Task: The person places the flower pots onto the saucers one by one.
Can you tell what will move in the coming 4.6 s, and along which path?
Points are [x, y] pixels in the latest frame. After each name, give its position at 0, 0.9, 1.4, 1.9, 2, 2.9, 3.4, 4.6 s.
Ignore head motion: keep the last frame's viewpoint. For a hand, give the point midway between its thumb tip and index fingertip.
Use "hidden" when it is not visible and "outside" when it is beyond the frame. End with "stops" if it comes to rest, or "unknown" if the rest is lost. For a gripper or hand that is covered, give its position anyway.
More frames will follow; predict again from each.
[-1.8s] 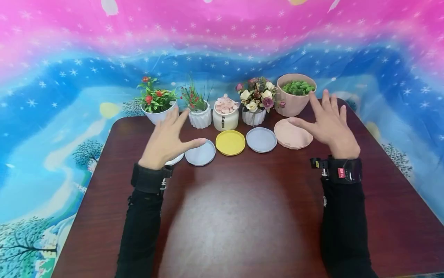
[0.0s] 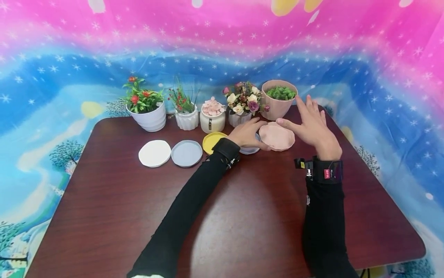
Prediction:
pink saucer: [277, 137] [277, 136] [276, 138] [278, 137] [280, 139] [286, 158] [289, 166] [292, 182]
left hand: [272, 135] [269, 147] [270, 148] [273, 147] [273, 149] [275, 171] [277, 178] [281, 191]

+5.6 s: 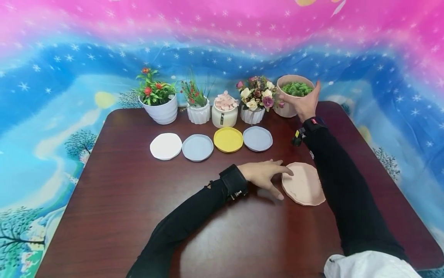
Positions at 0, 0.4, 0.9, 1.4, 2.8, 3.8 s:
pink pot with green plant: [293, 95] [296, 96] [306, 93] [315, 96] [318, 122] [322, 141]
right hand: [305, 85] [307, 87] [320, 84] [330, 89] [332, 116] [335, 139]

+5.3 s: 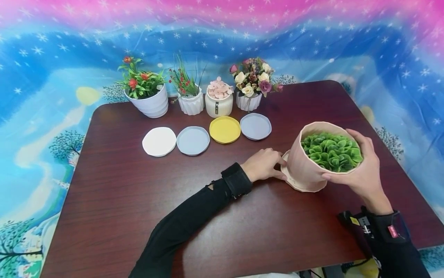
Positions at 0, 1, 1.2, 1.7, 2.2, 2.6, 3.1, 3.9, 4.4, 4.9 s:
pink saucer: [303, 172] [303, 172] [303, 172] [303, 171] [303, 171] [303, 172] [307, 166] [316, 159] stops
pink pot with green plant: [323, 155] [320, 159] [320, 159] [319, 159] [319, 158] [319, 158] [322, 151] [336, 147] stops
left hand: [290, 173] [288, 170] [288, 169] [288, 170] [289, 169] [290, 170] [289, 169] [255, 123] [261, 128] [263, 127]
right hand: [339, 153] [333, 159] [333, 159] [333, 160] [332, 160] [333, 160] [335, 151] [386, 121] [374, 79] [297, 86]

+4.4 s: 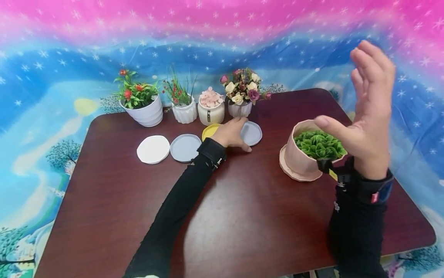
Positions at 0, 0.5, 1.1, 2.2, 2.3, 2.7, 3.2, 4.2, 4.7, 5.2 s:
blue-gray saucer: [248, 134] [248, 133] [251, 131] [260, 185] [261, 189] [261, 193] stops
left hand: [252, 133] [253, 133] [254, 130] [264, 187] [265, 191] [265, 196] [257, 191] stops
right hand: [336, 86] [278, 93] [278, 95] [277, 97] [276, 97] [272, 100] [244, 122] unknown

